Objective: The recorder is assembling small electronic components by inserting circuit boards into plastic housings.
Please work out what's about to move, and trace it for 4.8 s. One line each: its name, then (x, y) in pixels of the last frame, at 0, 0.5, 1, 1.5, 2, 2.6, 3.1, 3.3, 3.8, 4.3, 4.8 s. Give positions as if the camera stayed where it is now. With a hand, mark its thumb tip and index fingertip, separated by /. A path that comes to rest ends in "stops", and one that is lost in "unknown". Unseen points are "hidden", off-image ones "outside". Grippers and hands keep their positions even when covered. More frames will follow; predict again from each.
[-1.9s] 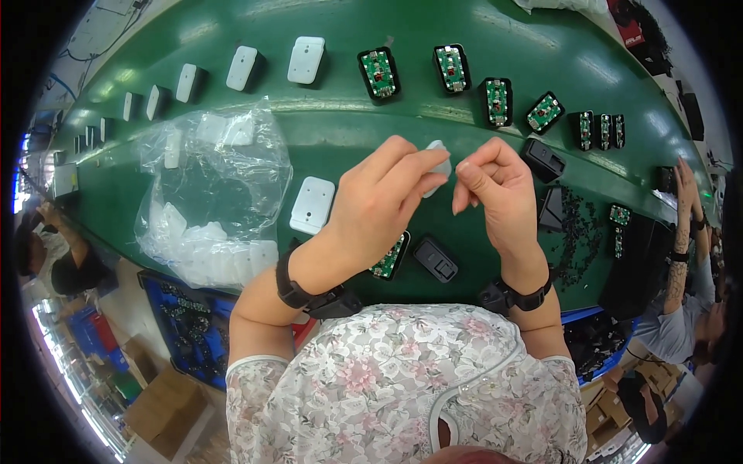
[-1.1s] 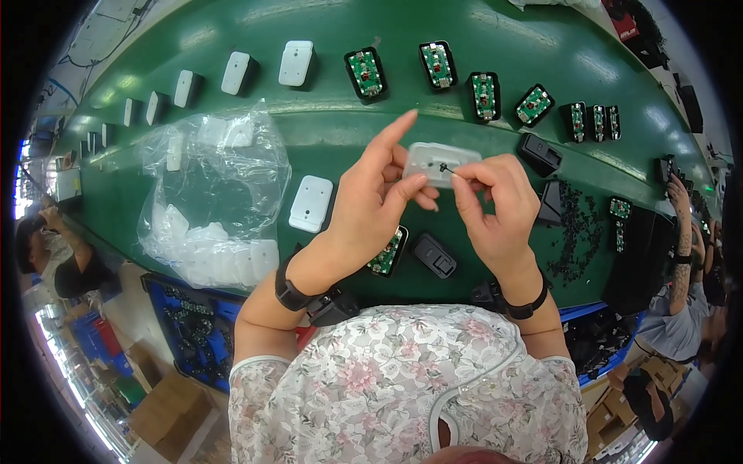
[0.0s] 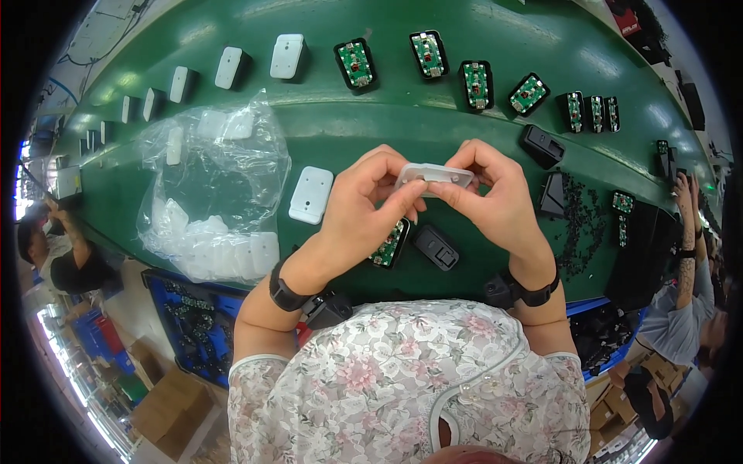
white plastic cover: (435, 175) (368, 160) (353, 153) (353, 153) (353, 153) (353, 153) (384, 140) (381, 150) (379, 141) (377, 131) hidden
small black pin: (393, 158) (367, 156) (349, 154) hidden hidden hidden (385, 140) hidden hidden hidden hidden
black housing with circuit board: (355, 64) (343, 69) (324, 99) (406, 214) (421, 216) (430, 206) (455, 177) (416, 143) (380, 153) (385, 151) (376, 155)
left hand: (417, 184)/(418, 180) (356, 139)/(358, 132) (346, 125)/(327, 65) (392, 199)/(393, 127) (408, 225)/(410, 155) (381, 162)/(386, 156) (377, 162)/(369, 134) (361, 158)/(376, 120) (340, 173)/(379, 139) (342, 164)/(377, 135) (348, 170)/(381, 134)
right hand: (434, 186)/(447, 174) (339, 52)/(352, 36) (378, 75)/(384, 93) (425, 186)/(415, 173) (434, 203)/(438, 176) (487, 234)/(421, 140) (477, 191)/(470, 150) (448, 164)/(442, 126) (411, 173)/(396, 138) (417, 166)/(403, 137) (412, 170)/(395, 140)

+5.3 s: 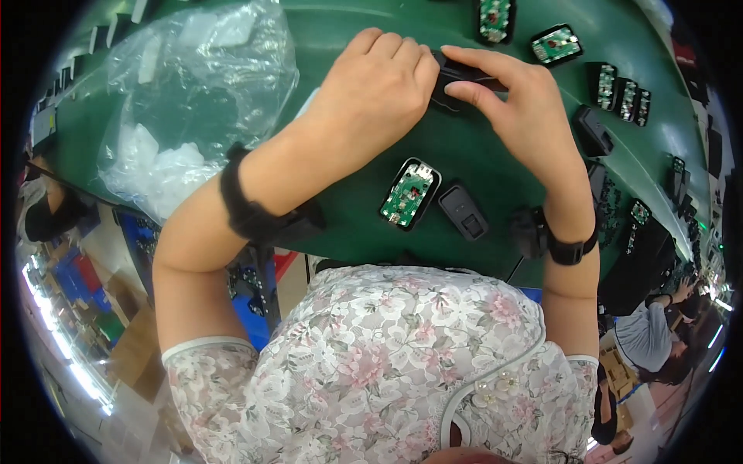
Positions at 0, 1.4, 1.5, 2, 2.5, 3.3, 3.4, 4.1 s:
black housing with circuit board: (457, 77) outside stops
white plastic cover: hidden hidden hidden hidden (391, 89) (465, 146) (466, 143) (486, 109)
small black pin: hidden hidden hidden hidden (487, 117) (484, 124) (483, 122) (471, 119)
left hand: (400, 89)/(425, 54) (161, 99)/(158, 89) (164, 93)/(158, 82) (148, 80)/(145, 71) (364, 101)/(374, 64) (466, 134)/(471, 117) (466, 131)/(473, 107) (464, 131)/(467, 117)
right hand: (459, 83)/(453, 47) (603, 193)/(605, 197) (607, 194)/(607, 200) (596, 176)/(595, 181) (498, 123)/(485, 102) (495, 126)/(505, 119) (495, 128)/(506, 122) (481, 125)/(490, 123)

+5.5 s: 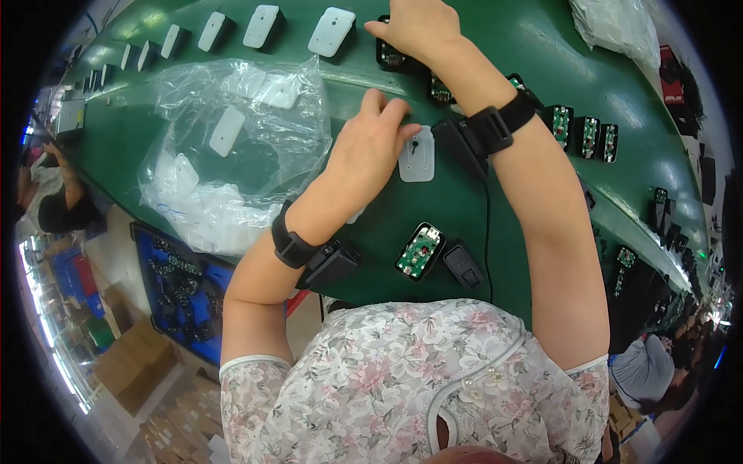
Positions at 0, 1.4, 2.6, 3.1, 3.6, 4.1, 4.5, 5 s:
white plastic cover: (416, 153) hidden (362, 37) (381, 43) stops
black housing with circuit board: (392, 49) (439, 158) (359, 55) (361, 51) hidden hidden hidden hidden
black housing with circuit board: (441, 88) (441, 88) (446, 60) (455, 54) (469, 60) (564, 90) (615, 155) (622, 215)
black housing with circuit board: (518, 85) (518, 85) hidden (493, 90) (489, 96) (562, 117) (600, 183) (600, 212)
black housing with circuit board: (560, 126) (560, 126) (560, 126) (560, 126) (528, 115) (602, 130) (640, 193) (624, 246)
black housing with circuit board: (589, 137) (589, 137) (589, 137) (556, 115) hidden hidden hidden (616, 266)
black housing with circuit board: (609, 143) (609, 143) (609, 143) (590, 116) (559, 99) (605, 185) (622, 240) (631, 289)
left hand: (415, 135)/(404, 121) (392, 177)/(430, 142) (348, 42)/(324, 32) (461, 114)/(487, 38) (468, 106)/(485, 70) (554, 122)/(551, 88) (612, 179)/(615, 150) (599, 244)/(623, 228)
right hand: (373, 24)/(402, 21) (457, 174)/(444, 141) (436, 88)/(434, 49) (529, 141)/(553, 76) (486, 130)/(500, 73) (570, 130)/(585, 98) (625, 184)/(622, 161) (602, 267)/(631, 262)

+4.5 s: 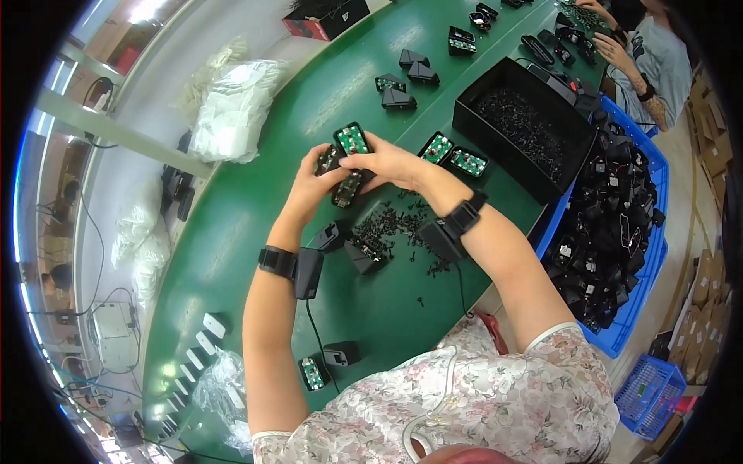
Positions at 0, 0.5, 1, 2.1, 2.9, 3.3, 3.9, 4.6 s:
black housing with circuit board: (327, 161) (408, 141) (407, 141) (403, 148) (403, 148) (403, 148) (403, 148) (416, 138)
black housing with circuit board: (347, 188) (389, 181) (428, 175) (418, 183) (425, 204) (400, 215) (409, 251) (494, 144)
black housing with circuit board: (352, 142) (432, 150) (442, 147) stops
black housing with circuit board: hidden (461, 160) (483, 156) (477, 154) stops
black housing with circuit board: (395, 176) (484, 146) hidden (420, 308) (479, 228) (502, 192) (502, 192) hidden
left hand: (351, 167)/(338, 147) (443, 173)/(431, 135) (438, 194)/(416, 133) (416, 289)/(416, 273) (419, 221)/(410, 184) (409, 233)/(396, 195) (405, 268)/(401, 230) (419, 162)/(396, 143)
right hand: (345, 161)/(348, 140) (463, 178)/(465, 131) (475, 176)/(489, 135) (436, 306)/(424, 279) (478, 186)/(474, 174) (419, 212)/(409, 206) (421, 249)/(408, 225) (487, 145)/(511, 127)

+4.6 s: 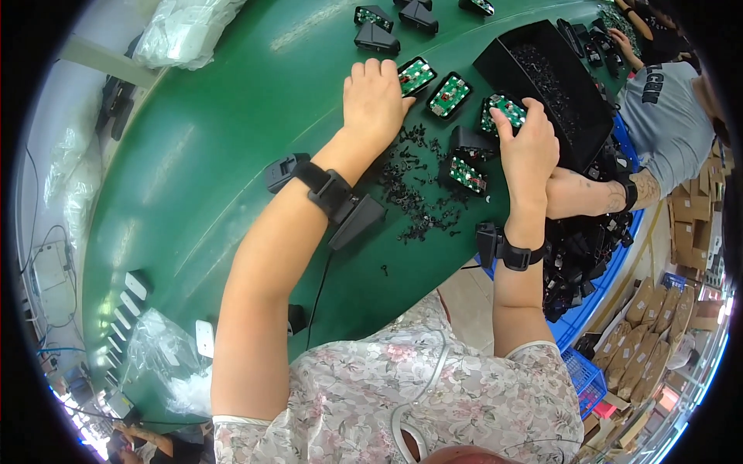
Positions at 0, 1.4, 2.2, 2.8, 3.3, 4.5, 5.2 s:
black housing with circuit board: (414, 77) (307, 210) stops
black housing with circuit board: (489, 116) (375, 248) (378, 252) (377, 252) (362, 278) (380, 252) (523, 154)
left hand: (410, 104)/(389, 76) (353, 278)/(352, 241) (352, 282)/(356, 245) (358, 276)/(356, 237) (351, 287)/(355, 252) (358, 266)/(373, 232) (383, 223)/(387, 190)
right hand: (498, 111)/(529, 102) (378, 251)/(373, 244) (386, 259)/(371, 253) (381, 252)/(378, 245) (372, 270)/(374, 269) (376, 244)/(374, 216) (523, 154)/(542, 153)

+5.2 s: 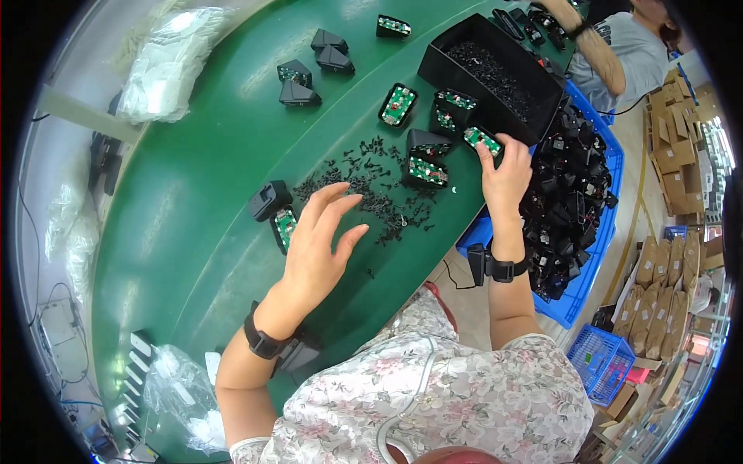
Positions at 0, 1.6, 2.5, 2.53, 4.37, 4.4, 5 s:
black housing with circuit board: (284, 227) (284, 227) (284, 227) (284, 227) (316, 206) (315, 207) (302, 214)
black housing with circuit board: (398, 104) (359, 219) (420, 85) (420, 85) (382, 107) stops
left hand: (359, 228)/(355, 196) (369, 241)/(348, 184) (360, 432)/(383, 414) (339, 406)/(356, 388) (302, 217)/(299, 169) (303, 219)/(299, 170) (308, 234)/(288, 181)
right hand: (482, 141)/(501, 136) (375, 224)/(372, 203) (413, 99)/(414, 78) (416, 99)/(418, 78) (337, 198)/(326, 188) (336, 199)/(325, 190) (319, 210)/(306, 205)

